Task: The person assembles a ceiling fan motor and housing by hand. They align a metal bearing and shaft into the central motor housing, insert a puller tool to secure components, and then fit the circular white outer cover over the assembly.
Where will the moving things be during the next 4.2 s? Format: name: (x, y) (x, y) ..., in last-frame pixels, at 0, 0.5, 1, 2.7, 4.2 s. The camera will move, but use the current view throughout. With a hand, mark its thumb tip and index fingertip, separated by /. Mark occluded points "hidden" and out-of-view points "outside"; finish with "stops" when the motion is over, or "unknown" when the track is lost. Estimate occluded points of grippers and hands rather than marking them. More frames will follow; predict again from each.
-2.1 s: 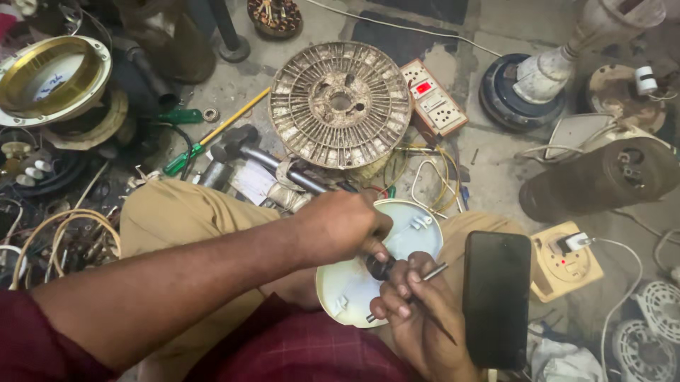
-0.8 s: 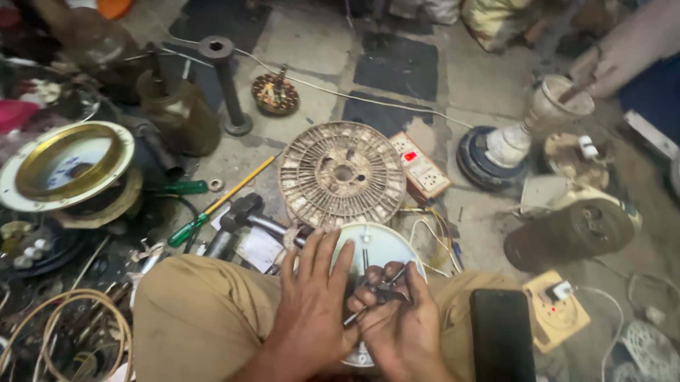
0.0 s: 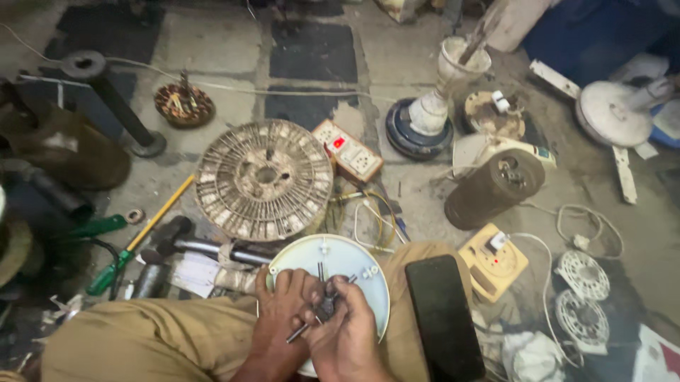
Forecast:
round white fan motor cover: (324, 301) (284, 243) (280, 224) (327, 311) (258, 218)
metal T-handle bearing puller: (324, 306) (296, 235) (306, 228) hidden (259, 212)
left hand: (321, 313)/(320, 293) (277, 252)/(289, 237) (259, 256)/(262, 220) (349, 314)/(367, 288) (231, 224)/(239, 137)
right hand: (344, 282)/(333, 290) (327, 208)/(311, 223) (340, 194)/(321, 211) unknown

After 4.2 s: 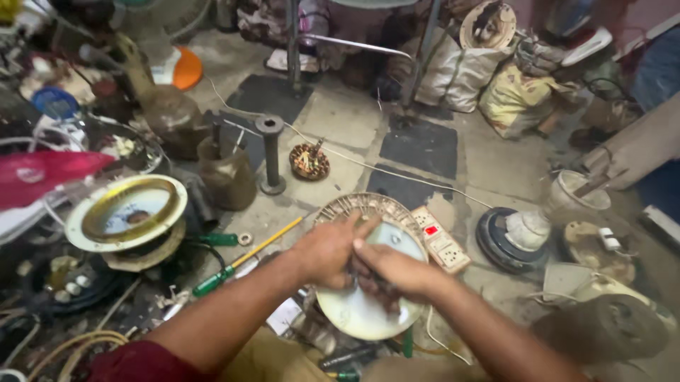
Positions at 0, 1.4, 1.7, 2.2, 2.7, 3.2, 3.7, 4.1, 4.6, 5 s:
round white fan motor cover: (370, 281) (371, 245) (368, 253) (351, 218) (365, 210) (359, 242) (355, 228) (373, 226) (358, 234) (362, 228)
metal T-handle bearing puller: (374, 276) (381, 242) (371, 249) (366, 220) (378, 218) (357, 254) (363, 220) (392, 234) (361, 234) (375, 235)
left hand: (344, 278)/(375, 211) (353, 257)/(337, 194) (355, 261)/(350, 194) (354, 237)/(312, 179) (341, 226)/(315, 185) (335, 263)/(329, 193) (359, 241)/(318, 181) (353, 236)/(329, 190) (349, 253)/(340, 182) (346, 243)/(315, 198)
right hand: (360, 232)/(363, 268) (405, 214)/(382, 229) (382, 210)/(372, 234) (424, 248)/(396, 238) (408, 221)/(383, 211) (359, 236)/(352, 256) (446, 219)/(430, 215) (415, 224)/(401, 214) (370, 227)/(372, 239) (405, 230)/(379, 221)

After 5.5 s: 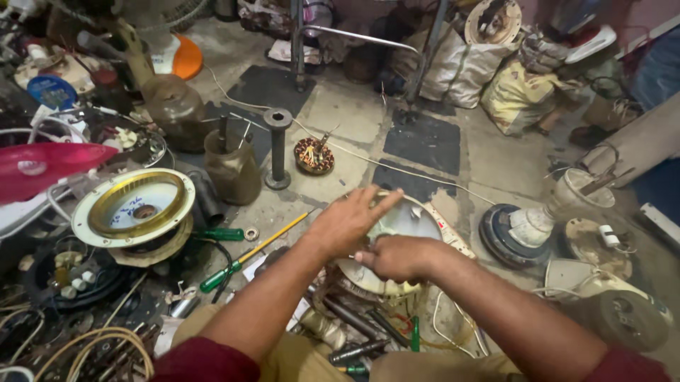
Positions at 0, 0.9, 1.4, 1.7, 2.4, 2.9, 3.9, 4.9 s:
round white fan motor cover: (389, 242) (382, 226) (369, 244) (363, 243) stops
metal T-handle bearing puller: (374, 250) (396, 229) (390, 231) (434, 234) (456, 271) (428, 283) (382, 306) (409, 274)
left hand: (364, 243)/(397, 184) (382, 251)/(351, 182) (347, 224)/(358, 181) (326, 219)/(328, 196) (470, 287)/(463, 239) (426, 298)/(427, 260) (373, 286)/(373, 269) (389, 254)/(385, 242)
right hand: (364, 231)/(369, 247) (418, 215)/(405, 209) (390, 259)/(376, 245) (428, 276)/(408, 258) (433, 311)/(423, 299) (423, 332)/(410, 317) (411, 372)/(402, 349) (486, 304)/(466, 289)

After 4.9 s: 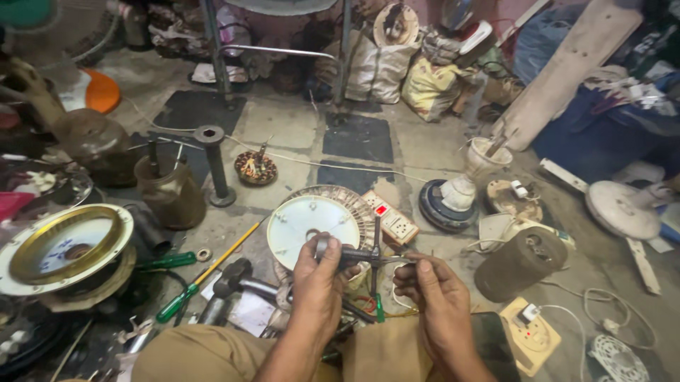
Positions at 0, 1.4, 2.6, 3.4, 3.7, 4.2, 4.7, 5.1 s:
metal T-handle bearing puller: (356, 256) (363, 276) (374, 264) (369, 277) (369, 271) (379, 280) (367, 280) (378, 270)
left hand: (334, 240)/(330, 232) (345, 255)/(350, 256) (337, 266)/(342, 250) (334, 258)/(352, 272) (362, 282)/(363, 271) (366, 295)/(370, 276) (370, 291)/(362, 276) (341, 253)/(342, 237)
right hand: (424, 265)/(408, 257) (389, 258)/(376, 267) (400, 248)/(393, 259) (395, 256)/(382, 271) (396, 252)/(382, 267) (388, 261)/(378, 281) (395, 255)/(382, 272) (410, 247)/(394, 266)

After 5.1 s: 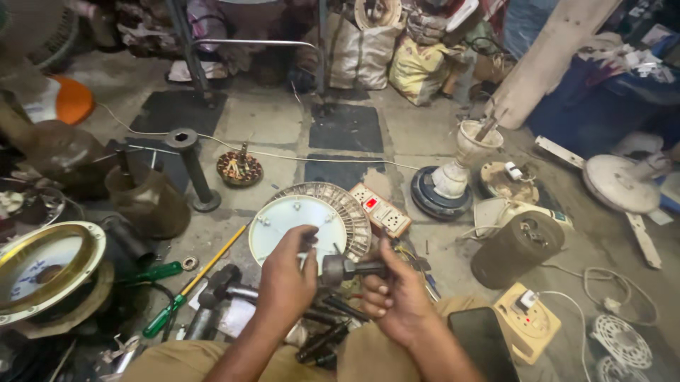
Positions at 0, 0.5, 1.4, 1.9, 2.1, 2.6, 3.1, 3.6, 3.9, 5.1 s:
metal T-handle bearing puller: (357, 268) (357, 264) (331, 268) (309, 293) (303, 296) (340, 293) (330, 283) (255, 270) (290, 276) (271, 295)
black smartphone: (481, 347) (481, 347) (481, 347) (481, 347) (481, 347) (481, 347) (481, 347) (489, 350) (492, 362) (489, 366)
left hand: (316, 253)/(316, 236) (354, 271)/(351, 253) (330, 270)/(318, 257) (307, 274)/(318, 279) (297, 270)/(301, 266) (336, 293)/(332, 261) (336, 285)/(318, 255) (237, 257)/(245, 252) (255, 255)/(282, 249) (242, 270)/(267, 271)
right hand: (389, 242)/(374, 263) (389, 241)/(370, 259) (377, 245)/(365, 253) (340, 305)/(340, 298) (335, 318)/(335, 309) (356, 322)/(355, 302) (363, 310)/(359, 298) (477, 331)/(507, 290) (507, 369)/(547, 331) outside/(540, 347)

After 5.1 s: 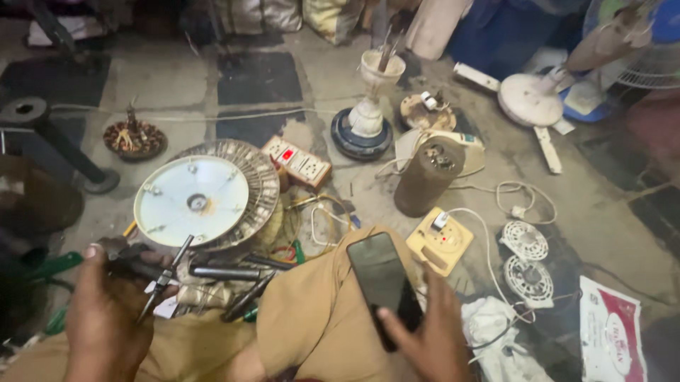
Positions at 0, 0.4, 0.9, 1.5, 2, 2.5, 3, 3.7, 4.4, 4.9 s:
round white fan motor cover: (193, 201) (193, 201) (193, 201) (193, 201) (193, 201) (193, 201) (193, 201) (198, 188) (182, 188) (182, 188)
metal T-handle bearing puller: (143, 270) (142, 274) (140, 270) (143, 250) (150, 278) (159, 250) (169, 167) (73, 188) (46, 197) (143, 194)
black smartphone: (386, 289) (390, 288) (382, 285) (449, 136) (442, 160) stops
left hand: (92, 250)/(135, 246) (88, 254)/(130, 252) (87, 248)/(127, 242) (104, 234)/(143, 231) (92, 249)/(128, 244) (136, 240)/(147, 229) (184, 176)/(153, 142) (95, 191)/(58, 170) (59, 188)/(50, 184) (158, 208)/(139, 183)
right hand: (385, 310)/(430, 262) (418, 305)/(416, 303) (387, 312)/(403, 279) (433, 178)/(483, 147) (472, 173)/(509, 155) (490, 184)/(526, 146) (466, 209)/(478, 193) (260, 189)/(269, 179) (264, 287)/(276, 282) (268, 297)/(265, 279)

